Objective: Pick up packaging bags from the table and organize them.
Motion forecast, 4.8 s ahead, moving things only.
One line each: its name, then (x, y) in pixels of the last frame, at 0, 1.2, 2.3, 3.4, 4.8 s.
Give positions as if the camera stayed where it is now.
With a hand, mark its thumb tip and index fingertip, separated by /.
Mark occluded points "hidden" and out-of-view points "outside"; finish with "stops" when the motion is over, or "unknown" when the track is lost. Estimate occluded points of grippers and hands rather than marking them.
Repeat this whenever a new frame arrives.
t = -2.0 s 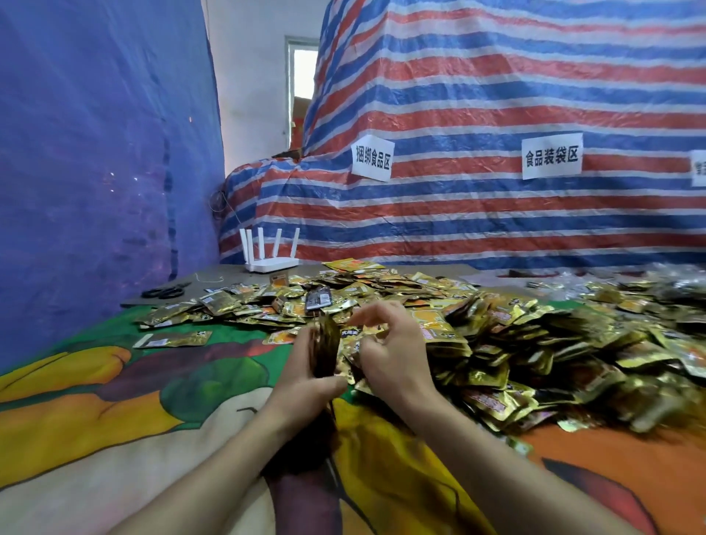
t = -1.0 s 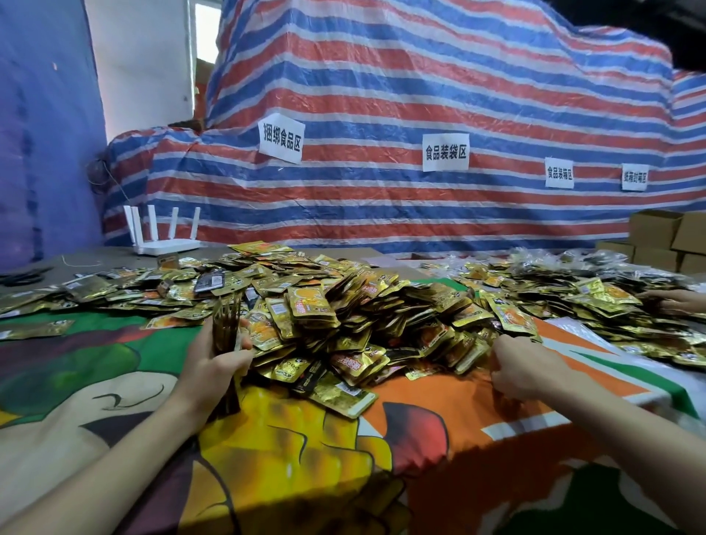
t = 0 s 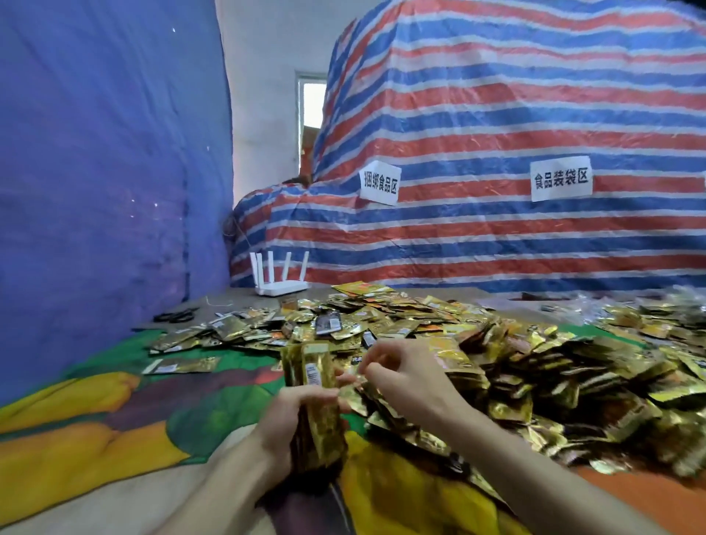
stack of gold snack packets: (314, 399) (306, 402) (311, 402) (307, 393) (311, 373)
left hand: (343, 407)/(364, 391) (331, 404)/(345, 382) (336, 407)/(356, 380) (322, 390)/(347, 369) (327, 350)/(342, 344)
right hand: (373, 368)/(362, 376) (349, 381)/(346, 380) (340, 383)/(352, 383) (387, 362)/(377, 353) (296, 406)/(314, 352)

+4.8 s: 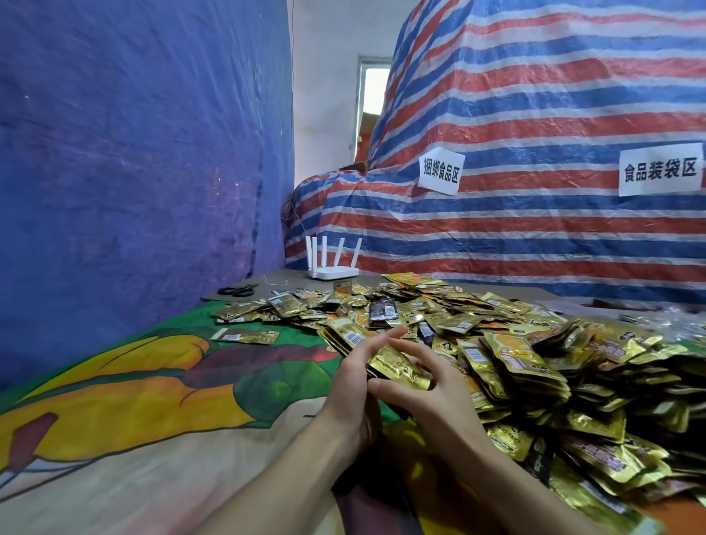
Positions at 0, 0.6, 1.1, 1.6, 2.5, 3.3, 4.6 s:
stack of gold snack packets: (377, 356) (435, 319) (510, 338) (529, 346) stops
stack of gold snack packets: hidden hidden hidden hidden (346, 332) (336, 321) (379, 336)
left hand: (399, 335)/(410, 331) (411, 340)/(420, 350) (408, 357)/(426, 371) (371, 342)/(375, 339) (323, 329)/(331, 322) (309, 317)/(313, 314) (332, 325)/(330, 329)
right hand: (366, 387)/(384, 335) (451, 317)/(455, 304) (528, 328)/(523, 329) (416, 324)/(423, 303) (370, 348)/(376, 340) (370, 335)/(372, 340) (398, 321)/(403, 297)

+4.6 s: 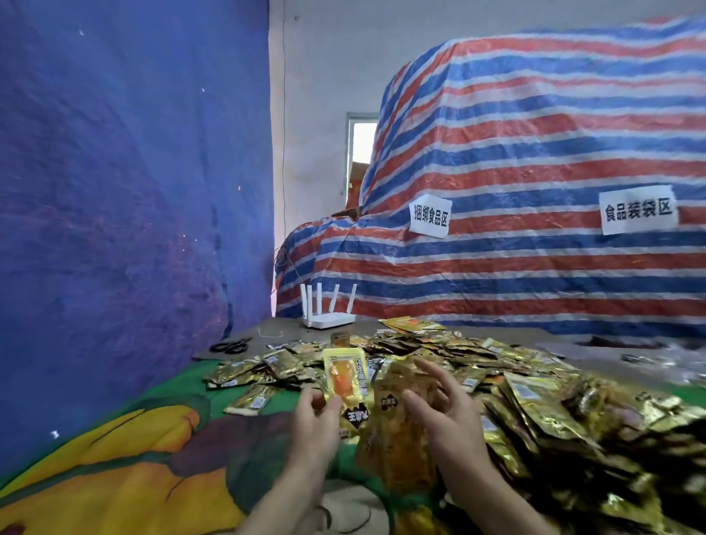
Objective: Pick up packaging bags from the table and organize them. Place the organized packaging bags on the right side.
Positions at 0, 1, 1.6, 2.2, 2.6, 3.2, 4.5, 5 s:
stack of gold snack packets: (384, 406) (395, 453) (390, 460) (411, 457) (440, 461) (410, 468) (390, 464) (374, 453)
left hand: (333, 393)/(331, 397) (412, 431)/(427, 426) (416, 486)/(415, 449) (441, 469)/(426, 434) (467, 497)/(451, 447) (430, 473)/(438, 466) (415, 460)/(434, 428) (402, 454)/(409, 405)
right hand: (404, 391)/(408, 364) (404, 406)/(400, 382) (407, 393)/(387, 409) (413, 384)/(410, 381) (616, 471)/(619, 463) outside (431, 413)/(432, 412) (424, 423)/(418, 438)

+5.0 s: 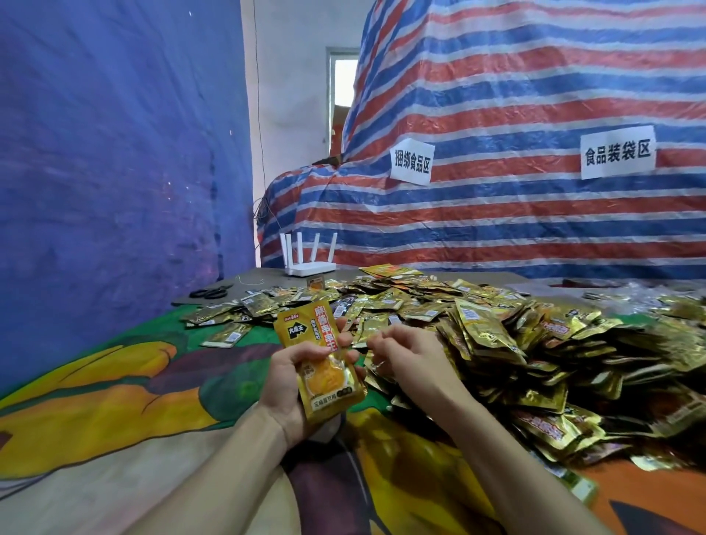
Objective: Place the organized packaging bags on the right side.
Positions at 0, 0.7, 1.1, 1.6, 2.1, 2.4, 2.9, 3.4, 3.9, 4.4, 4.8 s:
stack of gold snack packets: (320, 360) (290, 348) (317, 335) (332, 345) (417, 282) (494, 293) (489, 301) hidden hidden hidden hidden
stack of gold snack packets: hidden hidden hidden hidden hidden hidden hidden (345, 329) (351, 326) (338, 312) (309, 299)
left hand: (341, 356)/(356, 321) (302, 334)/(322, 320) (336, 324)/(360, 335) (348, 327)/(366, 327) (377, 344)/(377, 356) (371, 351)/(385, 367) (370, 354)/(378, 363) (318, 354)/(337, 328) (337, 344)/(341, 334) (318, 322)/(321, 324) (269, 310)/(264, 311)
right hand: (370, 337)/(364, 350) (343, 363)/(358, 317) (318, 384)/(339, 330) (335, 347)/(368, 329) (424, 283)/(432, 268) (505, 269)/(507, 277) (498, 290)/(519, 298) (371, 349)/(359, 317) (358, 357)/(359, 305) (373, 317)/(372, 319) (358, 274)/(351, 266)

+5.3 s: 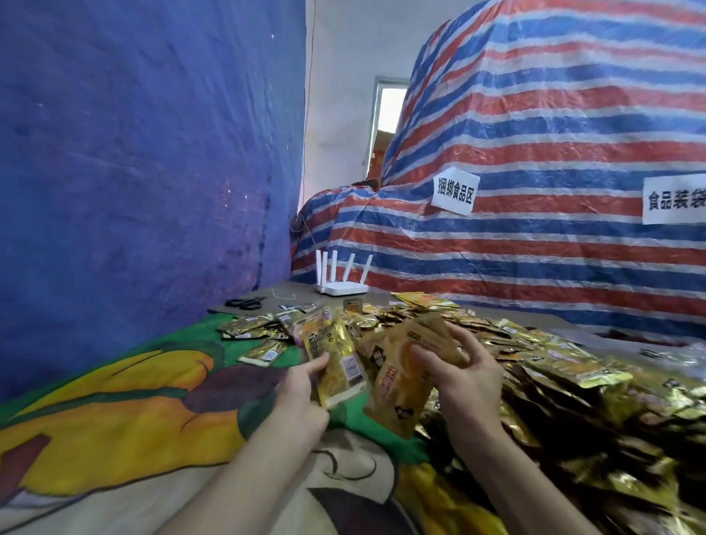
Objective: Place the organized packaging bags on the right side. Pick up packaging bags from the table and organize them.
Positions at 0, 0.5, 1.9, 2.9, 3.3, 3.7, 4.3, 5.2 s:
stack of gold snack packets: (375, 364) (385, 379) (410, 398) (478, 425) (466, 426) (463, 427) (460, 427) (416, 398)
left hand: (337, 360)/(340, 357) (368, 373)/(368, 360) (434, 443)/(439, 405) (507, 501)/(501, 457) (496, 492)/(496, 448) (496, 498)/(496, 446) (489, 492)/(497, 439) (440, 430)/(471, 403)
right hand: (412, 344)/(427, 322) (405, 358)/(402, 353) (422, 333)/(399, 353) (652, 437)/(671, 482) outside outside outside (602, 430)/(590, 419)

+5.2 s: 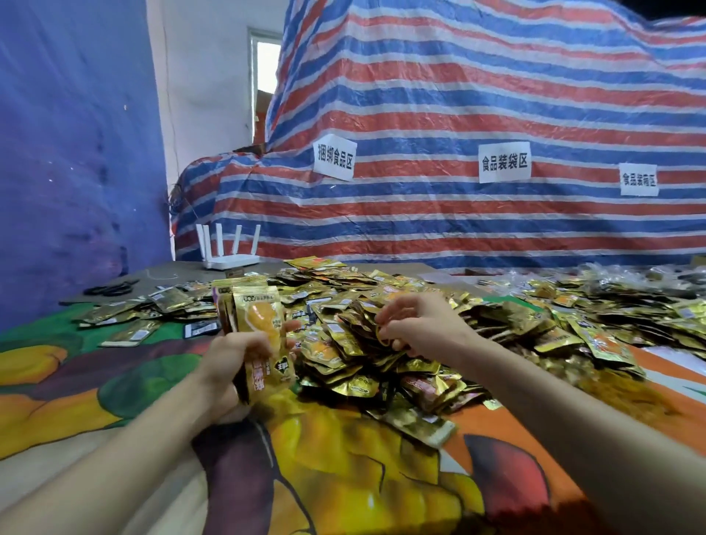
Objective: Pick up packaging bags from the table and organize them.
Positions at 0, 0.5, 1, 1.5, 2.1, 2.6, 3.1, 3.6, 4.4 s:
stack of gold snack packets: (258, 336) (245, 365) (242, 363) (230, 361) (226, 358) (199, 332) (234, 328) (238, 338) (392, 290)
left hand: (280, 357)/(304, 332) (263, 371)/(278, 358) (260, 365)/(284, 337) (252, 357)/(279, 322) (245, 350)/(272, 327) (220, 316)/(236, 302) (257, 322)/(273, 322) (260, 331)/(274, 319) (261, 327)/(284, 341)
right hand: (387, 331)/(379, 325) (271, 333)/(276, 323) (290, 333)/(286, 330) (281, 344)/(270, 358) (297, 311)/(281, 294) (237, 362)/(252, 319) (238, 366)/(258, 313) (255, 341)/(262, 330) (402, 283)/(407, 282)

